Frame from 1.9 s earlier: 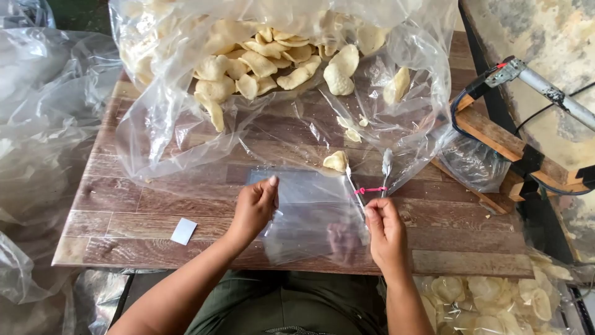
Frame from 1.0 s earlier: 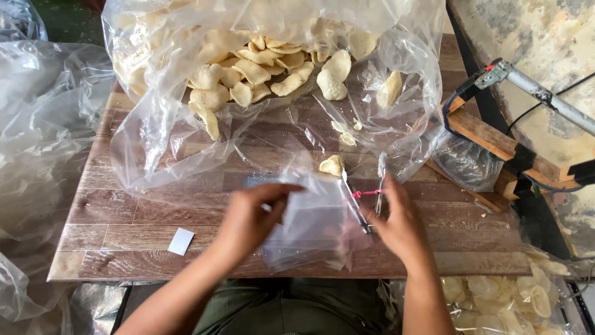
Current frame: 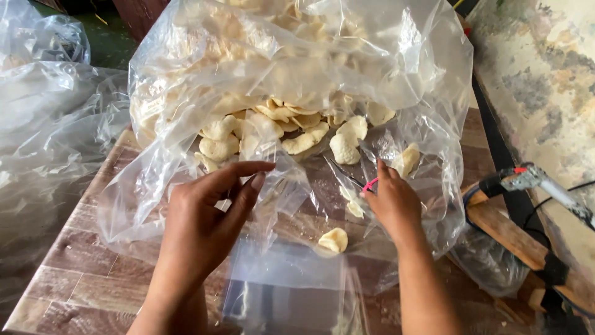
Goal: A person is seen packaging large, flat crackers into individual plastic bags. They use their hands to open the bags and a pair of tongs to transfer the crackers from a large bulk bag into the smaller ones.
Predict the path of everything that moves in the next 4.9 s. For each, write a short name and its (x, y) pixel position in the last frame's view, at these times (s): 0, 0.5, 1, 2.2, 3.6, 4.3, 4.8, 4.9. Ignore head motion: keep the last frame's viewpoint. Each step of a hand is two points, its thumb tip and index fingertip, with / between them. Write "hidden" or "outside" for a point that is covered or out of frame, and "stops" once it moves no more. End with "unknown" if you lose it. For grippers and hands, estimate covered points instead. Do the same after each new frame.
metal tongs with pink band: (369, 182) (360, 175) (317, 201) outside (489, 319) (382, 159) (379, 202) (383, 195)
small clear plastic bag: (270, 191) (275, 189) (259, 203) (277, 196) (267, 191) (276, 203) (285, 203) (286, 205)
bumpy round cracker: (345, 149) (337, 144) (285, 171) (261, 196) (252, 203) hidden hidden hidden
oval cracker: (354, 128) (354, 128) (354, 128) (354, 128) (354, 128) (354, 128) (354, 128) (345, 168)
left hand: (264, 186)/(271, 167) (265, 174)/(272, 165) (264, 172)/(273, 170) (267, 172)/(277, 162) (249, 168)/(260, 159) (268, 179)/(278, 169) (274, 180)/(283, 170) (274, 182)/(283, 171)
right hand: (368, 193)/(385, 156) (360, 192)/(375, 159) (321, 229)/(316, 183) outside/(581, 317) (479, 292)/(452, 288) (378, 178)/(388, 153) (391, 211)/(386, 182) (393, 206)/(386, 185)

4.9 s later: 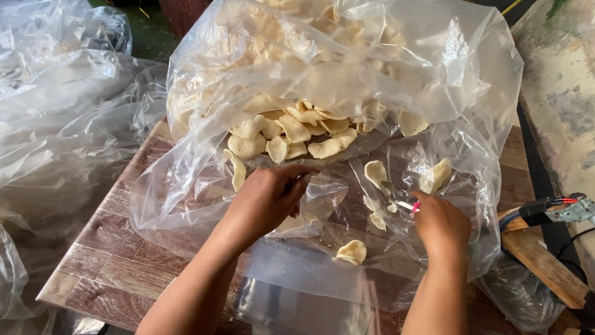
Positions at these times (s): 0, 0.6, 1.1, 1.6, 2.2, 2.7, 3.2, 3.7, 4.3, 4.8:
metal tongs with pink band: (407, 205) (379, 253) (397, 229) (417, 203) (381, 245) (381, 210) (407, 239) (366, 206) (392, 229) (372, 205)
small clear plastic bag: (313, 207) (301, 211) (303, 194) (302, 205) (297, 209) (309, 198) (308, 208) stops
oval cracker: (376, 175) (330, 238) hidden hidden hidden hidden hidden hidden hidden hidden
large long cracker: (331, 145) (331, 145) (331, 145) (358, 160) hidden hidden hidden hidden hidden hidden
small curled cracker: (351, 252) (351, 252) (351, 252) (351, 252) (351, 252) (351, 252) (360, 235) (317, 202) (309, 200) (310, 203)
broken cracker pieces: (377, 219) (377, 219) (377, 219) (377, 219) (377, 219) (377, 219) (377, 219) (377, 219) (377, 219) (363, 189)
left hand: (304, 182)/(313, 172) (331, 219)/(319, 228) (288, 173)/(295, 165) (294, 181)/(306, 174) (302, 179)/(313, 168) (316, 220)/(310, 166) (310, 228)/(311, 184) (316, 232)/(314, 184) (307, 219)/(297, 173) (308, 223)/(301, 177)
right hand: (417, 216)/(411, 195) (412, 285)/(400, 251) (380, 166)/(373, 141) (415, 219)/(412, 182) (401, 260)/(390, 214) (402, 222)/(390, 191) (424, 250)/(411, 228) (405, 194)/(378, 161) (390, 250)/(407, 225) (368, 220)/(387, 203)

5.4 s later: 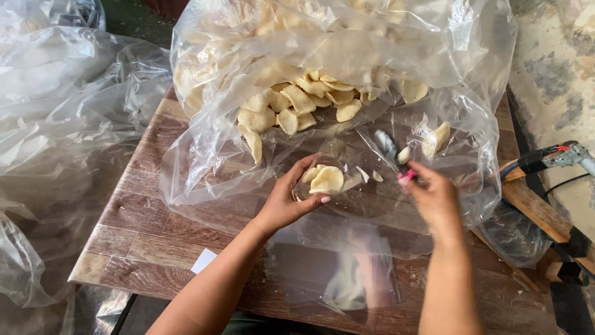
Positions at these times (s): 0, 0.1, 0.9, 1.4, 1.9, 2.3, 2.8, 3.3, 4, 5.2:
metal tongs with pink band: (398, 162) (410, 148) (379, 194) (377, 197) (378, 178) (423, 190) (396, 254) stops
small clear plastic bag: (323, 181) (324, 181) (319, 179) (319, 179) (325, 181) (325, 176) (352, 224) (403, 260) (492, 256) (551, 230)
small curled cracker: (327, 180) (328, 180) (323, 176) (323, 176) (329, 181) (326, 173) (357, 209) hidden hidden hidden
broken cracker pieces: (403, 155) (417, 138) (378, 178) (359, 179) (350, 170) (339, 158) (382, 200) hidden hidden hidden
left hand: (328, 201)/(318, 155) (327, 201)/(320, 157) (326, 196)/(316, 152) (326, 196)/(317, 153) (329, 203)/(323, 158) (324, 195)/(321, 154) (351, 228)/(363, 194) (398, 225)/(410, 215) (489, 220)/(505, 220) (562, 174)/(563, 176)
right hand: (403, 183)/(412, 162) (414, 176)/(421, 145) (375, 209)/(394, 190) (381, 211)/(384, 193) (383, 195)/(384, 159) (411, 218)/(435, 178) (406, 244)/(432, 199) (451, 240)/(453, 222) (579, 282)/(580, 257) outside

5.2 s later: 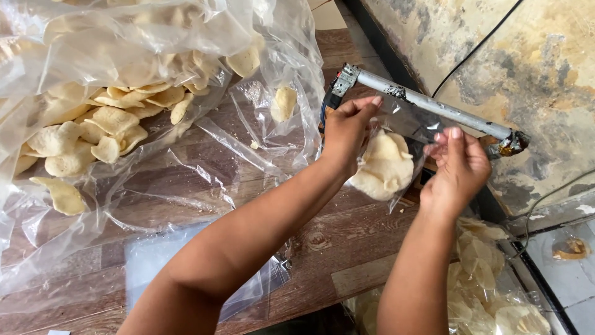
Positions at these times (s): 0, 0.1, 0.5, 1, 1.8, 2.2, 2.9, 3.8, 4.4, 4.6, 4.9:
small clear plastic bag: (389, 158) (387, 173) (350, 197) (331, 243) (487, 299) (462, 291) hidden hidden hidden hidden hidden
small clear plastic bag: hidden hidden hidden hidden hidden hidden (228, 306) (224, 296) (200, 298) (190, 314) (181, 289)
left hand: (375, 103)/(379, 104) (374, 118)/(378, 123) (341, 170)/(342, 169) (304, 204)/(306, 179) outside/(402, 290) (385, 327)/(388, 296) (227, 314)/(236, 298) (197, 307)/(201, 283) (152, 277)/(154, 298) (193, 300)/(179, 302) (195, 324)/(188, 283)
right hand: (456, 132)/(452, 132) (454, 144)/(469, 142) (430, 187)/(423, 188) (338, 250)/(368, 219) (497, 317)/(526, 319) (410, 312)/(434, 298) (255, 306)/(258, 298) (263, 265)/(263, 265) (245, 266)/(250, 259) (187, 325)/(208, 289) (212, 283)/(212, 264)

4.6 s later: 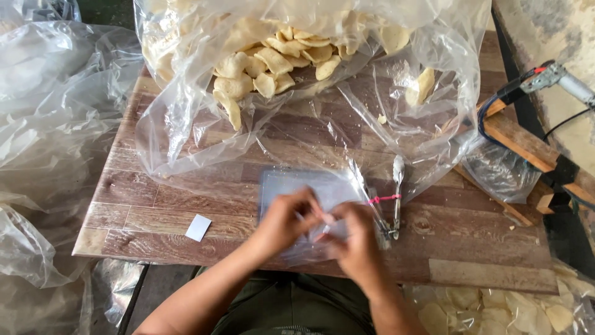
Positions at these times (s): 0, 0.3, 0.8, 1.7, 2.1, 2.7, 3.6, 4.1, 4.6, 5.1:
metal tongs with pink band: (382, 198) (382, 198) (387, 193) (274, 58) (272, 53) (365, 28) (388, 111) (349, 145) (369, 141) (363, 151)
small clear plastic bag: (321, 228) (328, 203) (266, 157) (108, 88) (126, 76) (147, 62) (194, 62) (264, 94) (271, 73) (262, 90)
round flat cracker: hidden hidden hidden hidden hidden hidden (244, 63) (275, 75) (264, 29) (245, 89)
left hand: (324, 218)/(315, 215) (332, 235)/(342, 198) (233, 159)/(239, 149) (63, 94)/(68, 76) (100, 83)/(100, 63) (128, 64)/(132, 45) (181, 59)/(180, 36) (266, 77)/(270, 71) (292, 75)/(296, 61) (246, 56)/(253, 42)
right hand: (320, 234)/(336, 215) (350, 209)/(359, 192) (375, 203)/(416, 176) (262, 71)/(276, 34) (261, 51)/(275, 31) (353, 34)/outside (384, 129)/(392, 89) (364, 154)/(354, 130) (372, 157)/(370, 127) (367, 159)/(366, 125)

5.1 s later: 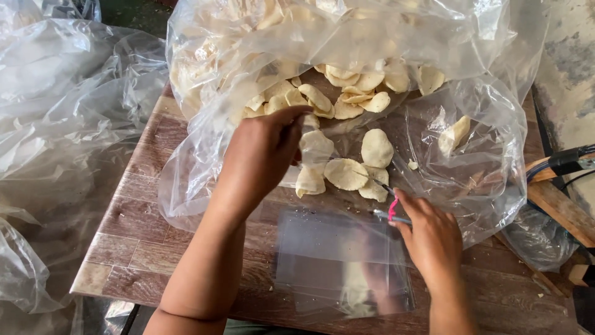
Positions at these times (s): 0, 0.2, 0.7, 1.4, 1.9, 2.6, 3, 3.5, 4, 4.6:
metal tongs with pink band: (390, 205) (397, 188) (398, 209) (412, 176) (382, 196) (408, 185) (423, 178) (422, 208) (484, 205) (425, 228)
small clear plastic bag: (313, 160) (318, 167) (313, 154) (323, 168) (323, 167) (325, 173) (328, 163) (328, 169) (336, 187) (356, 187)
oval flat cracker: (346, 174) (357, 155) (329, 151) hidden hidden hidden hidden hidden hidden hidden
flat oblong cracker: (374, 184) (374, 184) (374, 184) (374, 184) (374, 184) (374, 184) (374, 184) (384, 177) (407, 162) (387, 156)
left hand: (302, 126)/(309, 111) (314, 137)/(322, 125) (353, 158)/(355, 148) (315, 139)/(324, 125) (327, 143)/(334, 125) (346, 149)/(335, 101) (320, 158)/(323, 121) (328, 164)/(337, 126) (350, 189)/(361, 145) (350, 170)/(370, 141)
right hand: (399, 220)/(401, 185) (407, 207)/(408, 184) (412, 231)/(406, 196) (417, 197)/(424, 173) (391, 227)/(391, 186) (424, 206)/(422, 176) (424, 199)/(434, 171) (438, 226)/(438, 203) (501, 233)/(499, 200) (419, 245)/(453, 222)

